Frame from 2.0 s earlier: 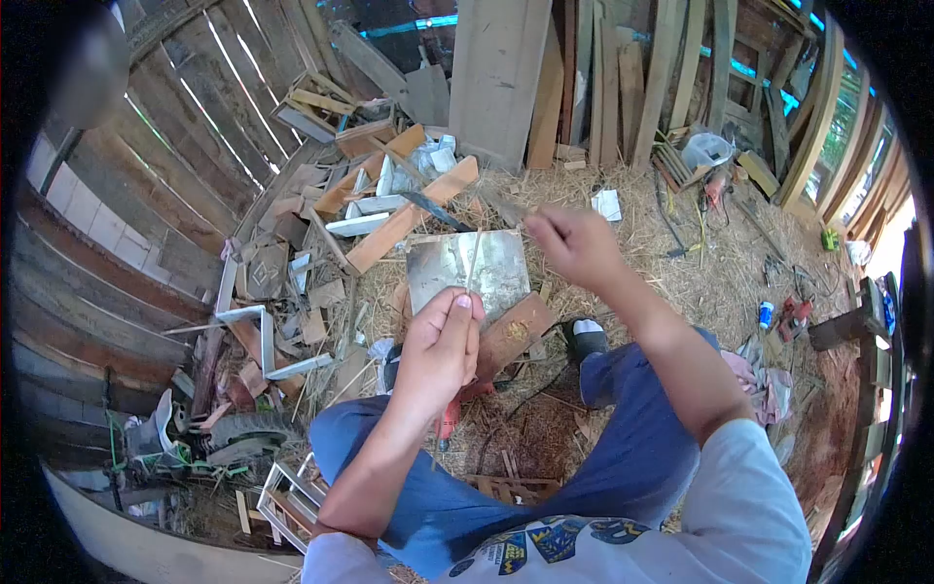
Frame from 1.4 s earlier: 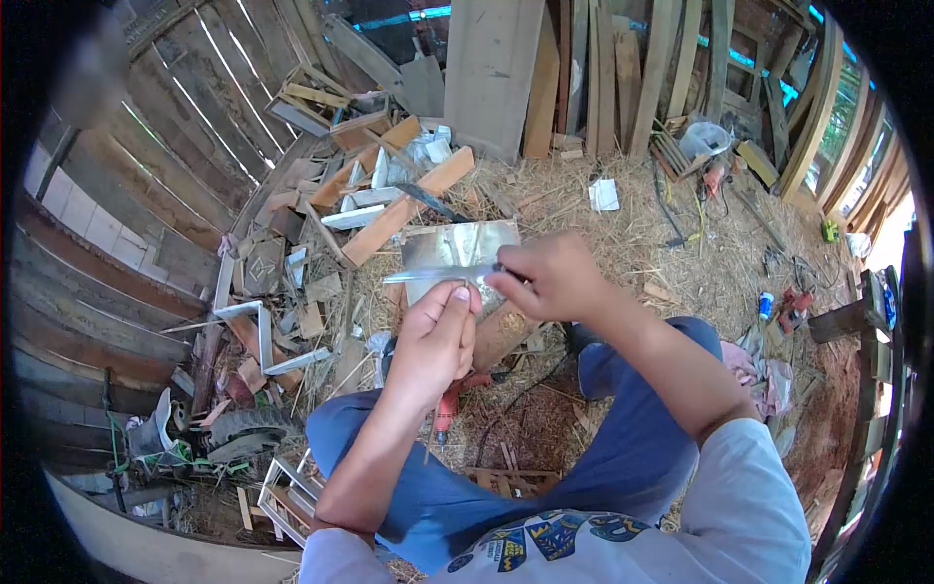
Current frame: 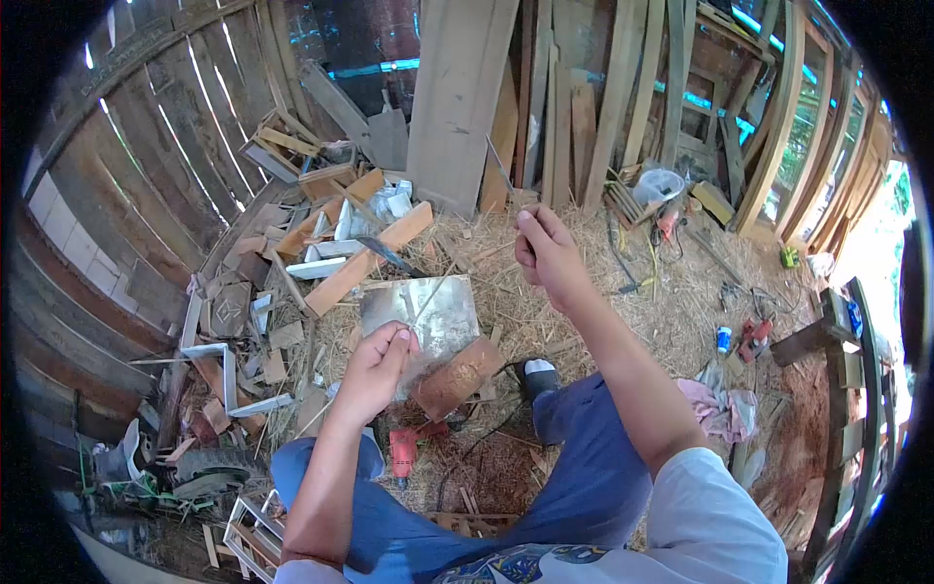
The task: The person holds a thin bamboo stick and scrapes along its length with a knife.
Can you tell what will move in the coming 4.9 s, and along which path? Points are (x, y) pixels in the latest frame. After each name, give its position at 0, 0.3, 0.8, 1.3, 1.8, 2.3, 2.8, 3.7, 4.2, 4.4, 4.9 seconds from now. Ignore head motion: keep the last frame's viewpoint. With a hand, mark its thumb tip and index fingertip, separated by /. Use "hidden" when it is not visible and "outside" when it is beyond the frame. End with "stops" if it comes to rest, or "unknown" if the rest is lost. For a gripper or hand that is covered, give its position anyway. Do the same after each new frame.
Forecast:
thin bamboo stick: (432, 295) (425, 277) (408, 280) (410, 282) (413, 282) (409, 286) (410, 283) (411, 285) (415, 296) (416, 287) (415, 287)
black-handled knife: (506, 181) (485, 203) (466, 210) (472, 214) (461, 214) (463, 225) (449, 225) (422, 245) (472, 207) (440, 233) (404, 275)
left hand: (406, 337)/(416, 356) (394, 331)/(402, 348) (380, 330)/(386, 343) (380, 333)/(384, 347) (380, 342)/(383, 346) (377, 341)/(380, 345) (375, 334)/(379, 344) (381, 338)/(384, 348) stops
right hand: (523, 213)/(520, 230) (505, 230)/(499, 247) (491, 236)/(491, 241) (488, 236)/(497, 245) (481, 243)/(488, 254) (486, 240)/(491, 259) (476, 253)/(481, 265) (460, 268)/(468, 272) (480, 243)/(485, 255) (469, 255)/(475, 265) (438, 298)/(444, 300)

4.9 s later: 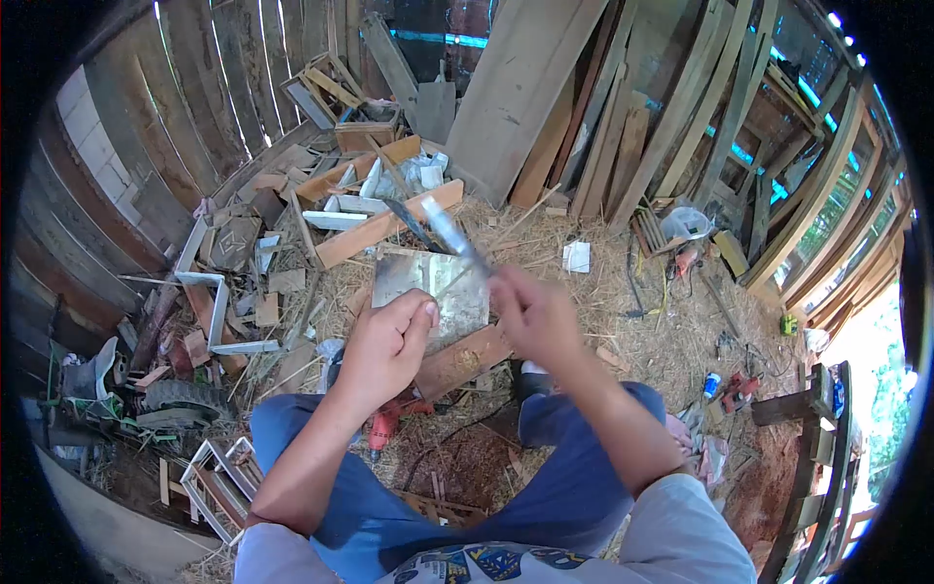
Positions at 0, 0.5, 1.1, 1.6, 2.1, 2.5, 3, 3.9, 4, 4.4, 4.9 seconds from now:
black-handled knife: (464, 248) (450, 253) (498, 223) (452, 257) (480, 236) (496, 229) (476, 243) (507, 215) (455, 261) (499, 220) (491, 229)
left hand: (427, 311)/(429, 323) (429, 302)/(434, 326) (427, 315)/(434, 340) (430, 312)/(435, 337) (434, 315)/(436, 342) (428, 314)/(432, 339) (424, 319)/(427, 341) (427, 323)/(427, 336) stops
right hand: (495, 281)/(497, 284) (485, 292)/(490, 294) (526, 260)/(525, 265) (487, 291)/(493, 299) (509, 272)/(511, 272) (520, 261)/(522, 268) (502, 273)/(507, 281) (517, 269)/(517, 272) (496, 284)/(497, 287) (509, 275)/(506, 275) (512, 265)/(513, 271)

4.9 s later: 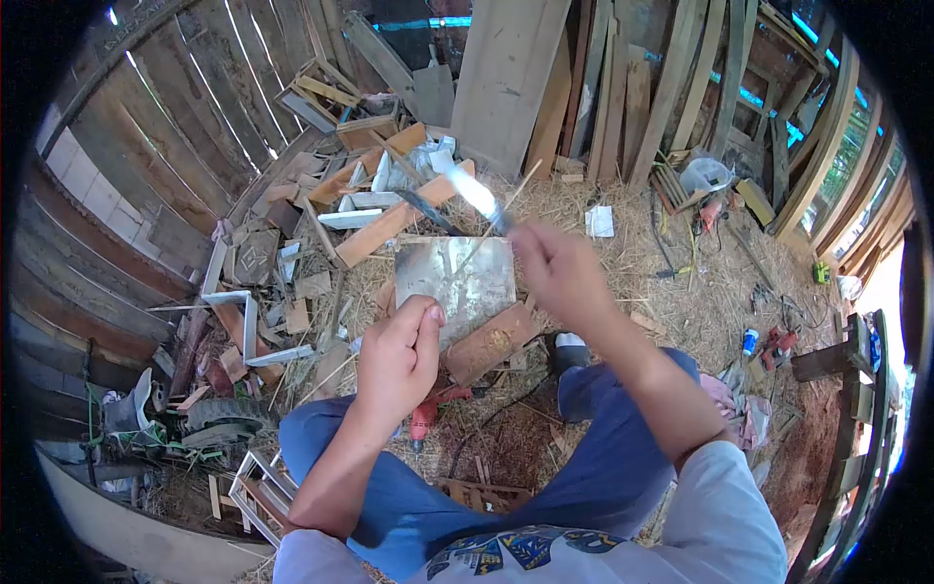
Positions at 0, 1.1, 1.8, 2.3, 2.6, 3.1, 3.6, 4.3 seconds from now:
black-handled knife: (489, 207) (478, 224) (517, 188) (502, 191) (516, 180) (516, 180) (524, 174) (473, 222)
left hand: (431, 310)/(436, 322) (421, 311)/(420, 307) (424, 312)/(425, 311) (424, 303)/(427, 307) (424, 307)/(427, 316) (426, 309)/(437, 323) (432, 311)/(448, 336) (423, 304)/(437, 332)
right hand: (516, 241)/(519, 247) (515, 254)/(517, 261) (538, 226)/(541, 237) (532, 225)/(530, 226) (535, 219)/(532, 221) (538, 215)/(537, 235) (541, 212)/(538, 237) (513, 246)/(513, 259)

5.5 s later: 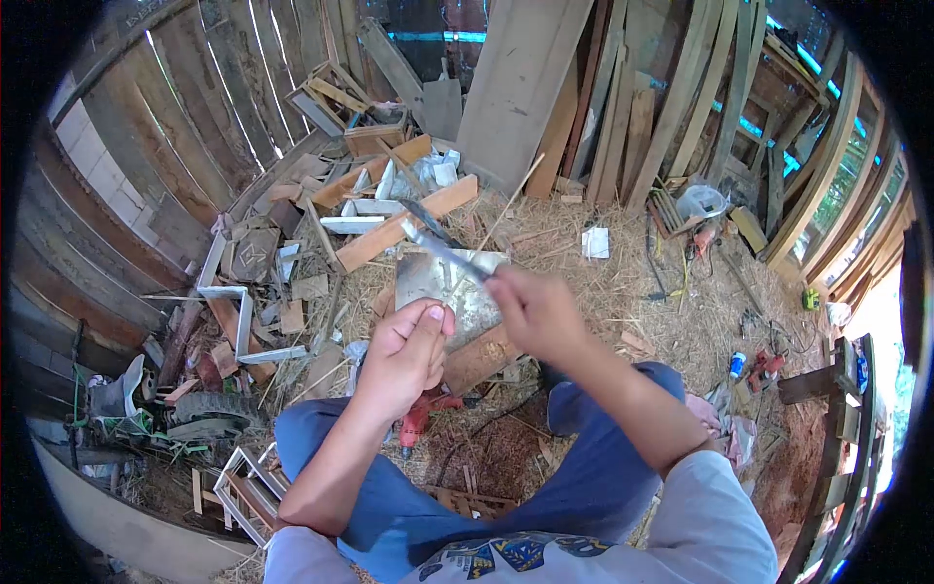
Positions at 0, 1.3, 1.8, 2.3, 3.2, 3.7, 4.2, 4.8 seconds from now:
black-handled knife: (464, 264) (451, 274) (465, 259) (478, 235) (472, 261) (462, 276) (450, 279) (476, 240)
right hand: (504, 269)/(514, 276) (494, 281)/(497, 282) (491, 276)/(500, 284) (510, 259)/(515, 271) (507, 270)/(509, 269) (490, 298)/(506, 296) (487, 296)/(507, 299) (503, 271)/(518, 275)

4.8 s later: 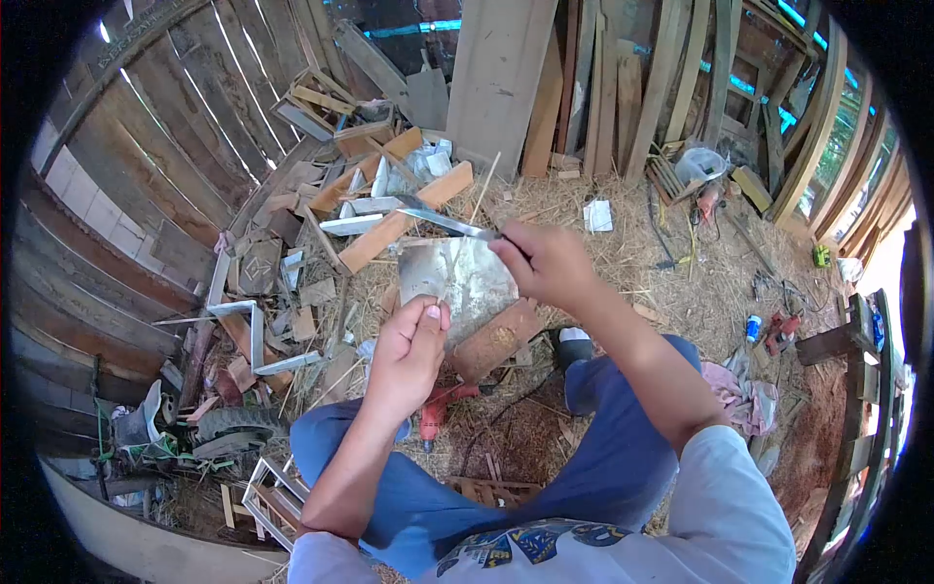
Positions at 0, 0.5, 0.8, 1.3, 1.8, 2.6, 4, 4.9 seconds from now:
thin bamboo stick: (460, 251) (459, 251) (461, 251) (462, 244) (494, 255) (468, 259) (452, 270) (460, 245)
black-handled knife: (463, 228) (468, 219) (464, 227) (566, 158) (595, 164) (566, 149) (520, 209) (541, 177)
left hand: (437, 309)/(450, 328) (438, 307)/(450, 328) (435, 305)/(446, 325) (436, 306)/(447, 323) (452, 316)/(456, 322) (405, 303)/(409, 312) (410, 261)/(417, 254) (467, 297)/(481, 286)
right hand: (493, 256)/(509, 258) (494, 242)/(515, 244) (495, 243)/(516, 246) (569, 174)/(563, 198) (554, 186)/(570, 193) (544, 217)/(558, 201) (477, 276)/(507, 263) (509, 234)/(532, 232)

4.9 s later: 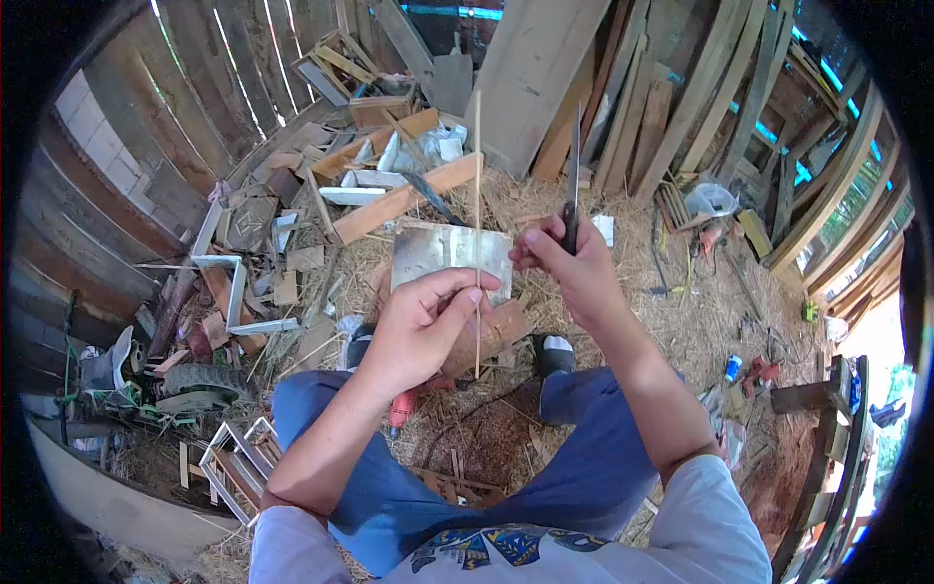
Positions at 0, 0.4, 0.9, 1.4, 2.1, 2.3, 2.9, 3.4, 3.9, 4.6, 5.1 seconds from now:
thin bamboo stick: (479, 237) (519, 267) (521, 275) (515, 278) (515, 251) (513, 247) (468, 226) (452, 221) (458, 219) stops
black-handled knife: (574, 182) (582, 179) (585, 182) (578, 182) (593, 166) (590, 162) (497, 201) (450, 230) (453, 248) (440, 270) (448, 262)
left hand: (477, 293)/(493, 284) (509, 325)/(521, 318) (505, 316)/(529, 316) (497, 318)/(522, 313) (482, 321)/(508, 321) (481, 318)/(506, 320) (447, 282)/(457, 295) (437, 276)/(447, 284) (437, 276)/(451, 293) (435, 275)/(442, 292) (439, 279)/(448, 299)
right hand: (530, 235)/(553, 236) (530, 238)/(562, 235) (530, 233)/(566, 231) (526, 233)/(561, 231) (542, 212)/(569, 213) (538, 208)/(564, 208) (513, 230)/(520, 251) (490, 259)/(494, 263) (486, 269)/(492, 256) (475, 284)/(482, 272) (486, 271)/(492, 257)

